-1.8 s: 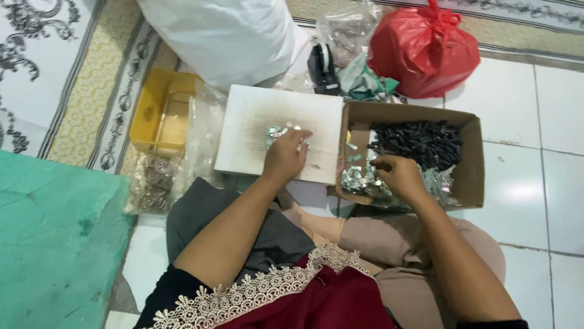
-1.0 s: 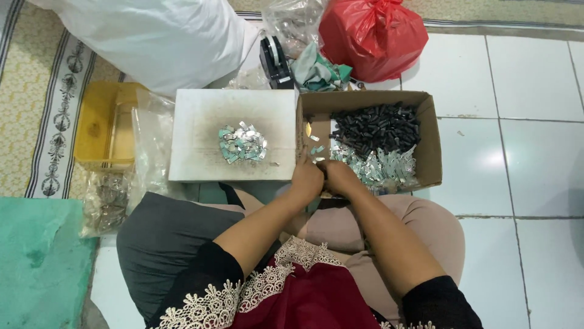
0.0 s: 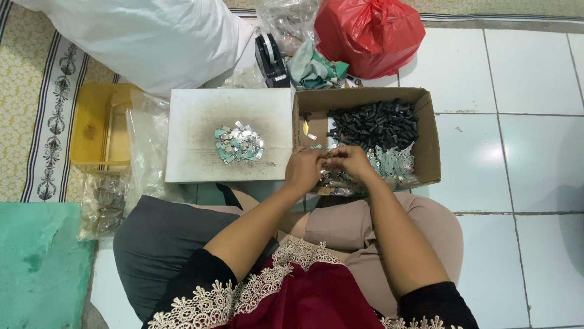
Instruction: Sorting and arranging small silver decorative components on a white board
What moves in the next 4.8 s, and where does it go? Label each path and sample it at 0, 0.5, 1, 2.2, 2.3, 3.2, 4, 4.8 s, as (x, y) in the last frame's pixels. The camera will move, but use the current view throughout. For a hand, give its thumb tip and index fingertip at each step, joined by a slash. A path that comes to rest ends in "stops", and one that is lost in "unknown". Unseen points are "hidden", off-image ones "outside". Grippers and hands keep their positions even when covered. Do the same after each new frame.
bunch of small silver pieces: (325, 162) (325, 155) (324, 154) (227, 133) (226, 136) hidden hidden hidden
left hand: (321, 159)/(322, 158) (321, 151)/(321, 147) (322, 155)/(322, 139) (224, 134)/(222, 122) (217, 132)/(215, 117) (326, 172)/(326, 171) (317, 176)/(316, 179) (324, 168)/(325, 156)
right hand: (327, 162)/(327, 156) (326, 158)/(328, 151) (330, 157)/(331, 148) (230, 136)/(227, 127) (237, 135)/(230, 125) (337, 165)/(331, 159) (335, 179)/(332, 171) (337, 163)/(338, 153)

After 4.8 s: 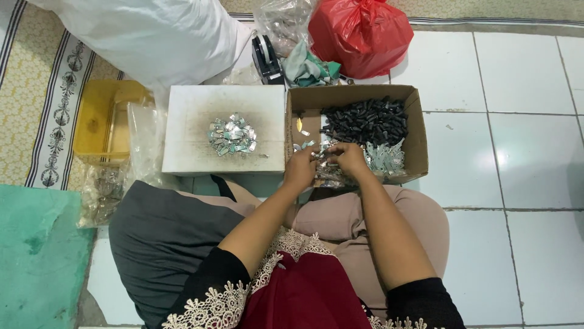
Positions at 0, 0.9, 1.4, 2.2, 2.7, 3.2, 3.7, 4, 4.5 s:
bunch of small silver pieces: (323, 156) (318, 151) (318, 147) (217, 127) hidden hidden hidden hidden hidden
left hand: (315, 163)/(316, 152) (319, 157)/(317, 144) (321, 155)/(317, 143) (216, 136)/(212, 119) (246, 157)/(251, 142) (313, 167)/(319, 158) (308, 167)/(310, 157) (309, 169)/(311, 168) (315, 156)/(312, 154)
right hand: (328, 160)/(329, 150) (324, 154)/(324, 146) (322, 150)/(325, 144) (223, 124)/(224, 118) (330, 143)/(332, 132) (339, 154)/(331, 151) (325, 165)/(324, 151) (325, 164)/(325, 163) (325, 147)/(326, 143)

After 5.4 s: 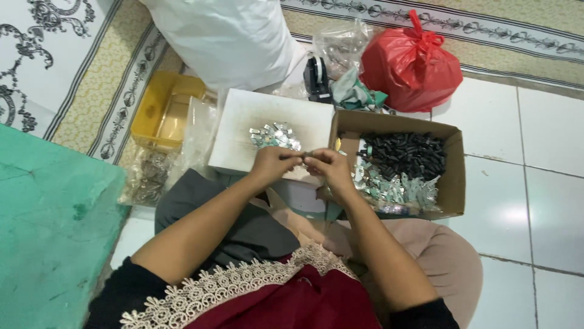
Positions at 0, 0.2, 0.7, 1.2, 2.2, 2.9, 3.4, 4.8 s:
bunch of small silver pieces: (304, 157) (277, 137) (277, 133) hidden hidden hidden hidden hidden
left hand: (298, 160)/(302, 151) (274, 136)/(272, 133) (264, 130)/(260, 116) (322, 170)/(332, 161) (343, 186)/(341, 191) (347, 180)/(347, 181) (351, 172)/(357, 170) (298, 184)/(293, 179)
right hand: (305, 158)/(309, 155) (278, 138)/(283, 133) (291, 138)/(291, 127) (375, 182)/(373, 175) (354, 187)/(350, 181) (358, 178)/(359, 175) (360, 174)/(365, 170) (309, 162)/(314, 148)

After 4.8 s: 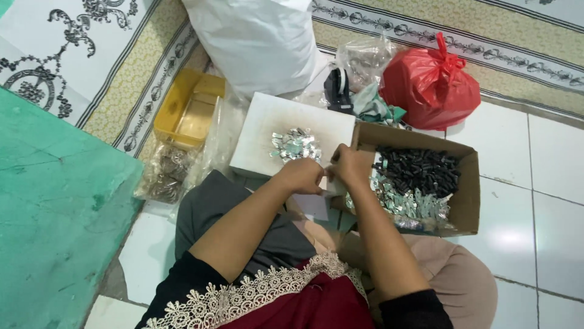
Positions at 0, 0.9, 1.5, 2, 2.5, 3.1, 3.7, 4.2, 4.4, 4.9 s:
bunch of small silver pieces: hidden hidden hidden hidden (370, 190) (378, 180) (320, 162) (293, 136) (293, 139) hidden
left hand: (321, 193)/(316, 187) (367, 184)/(368, 176) (364, 199)/(363, 185) (360, 200)/(359, 196) (367, 193)/(367, 189) (381, 186)/(375, 172) (316, 171)/(317, 156) (288, 144)/(286, 132) (281, 138)/(280, 129) (317, 164)/(322, 155)
right hand: (332, 171)/(338, 158) (377, 184)/(374, 175) (371, 196)/(367, 189) (376, 198)/(371, 194) (370, 192)/(371, 187) (379, 179)/(382, 174) (320, 170)/(325, 163) (299, 142)/(298, 134) (307, 145)/(303, 135) (386, 183)/(383, 175)

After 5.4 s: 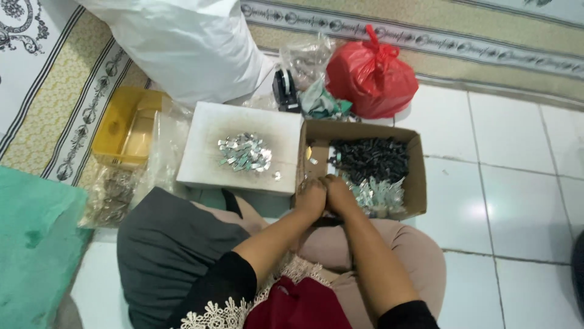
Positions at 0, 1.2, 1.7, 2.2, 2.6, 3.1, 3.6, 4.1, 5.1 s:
clear plastic bag: hidden hidden hidden hidden hidden hidden hidden (162, 119) (221, 114)
bunch of small silver pieces: hidden (332, 183) (300, 161) (245, 145) hidden hidden hidden hidden hidden
small silver piece: (276, 175) (276, 175) (276, 174) (275, 173) (274, 172) (259, 155) hidden hidden hidden
left hand: (325, 187)/(326, 187) (321, 179)/(323, 182) (297, 162)/(297, 159) (240, 149)/(239, 143) (227, 166)/(226, 161) (227, 166)/(223, 161) (180, 142)/(168, 131) (171, 132)/(172, 134) (201, 117)/(200, 104)
right hand: (322, 191)/(318, 182) (335, 175)/(330, 173) (304, 160)/(305, 153) (256, 146)/(251, 140) (273, 178)/(273, 166) (257, 159)/(257, 151) (255, 153)/(257, 150) (260, 149)/(264, 146) (241, 118)/(254, 104)

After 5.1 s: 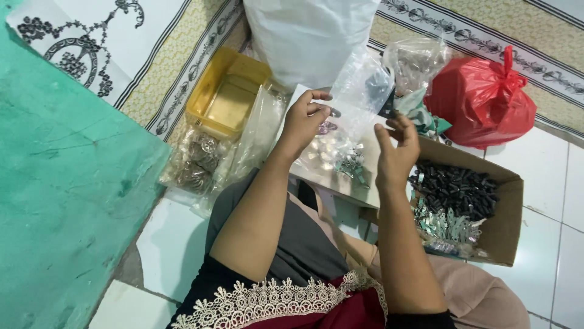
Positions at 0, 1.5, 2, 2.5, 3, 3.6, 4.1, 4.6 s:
clear plastic bag: (351, 114) (351, 116) (351, 117) (357, 127) (346, 121) (339, 139) (319, 139) (326, 141)
left hand: (328, 112)/(329, 97) (342, 133)/(340, 118) (336, 125)/(336, 107) (350, 143)/(354, 123) (331, 129)/(331, 110) (327, 133)/(337, 133) (308, 137)/(308, 134) (313, 138)/(315, 137)
right hand: (375, 125)/(393, 114) (355, 132)/(363, 110) (344, 146)/(355, 115) (363, 134)/(377, 105) (347, 139)/(364, 108) (340, 151)/(353, 104) (333, 166)/(341, 139) (342, 156)/(342, 146)

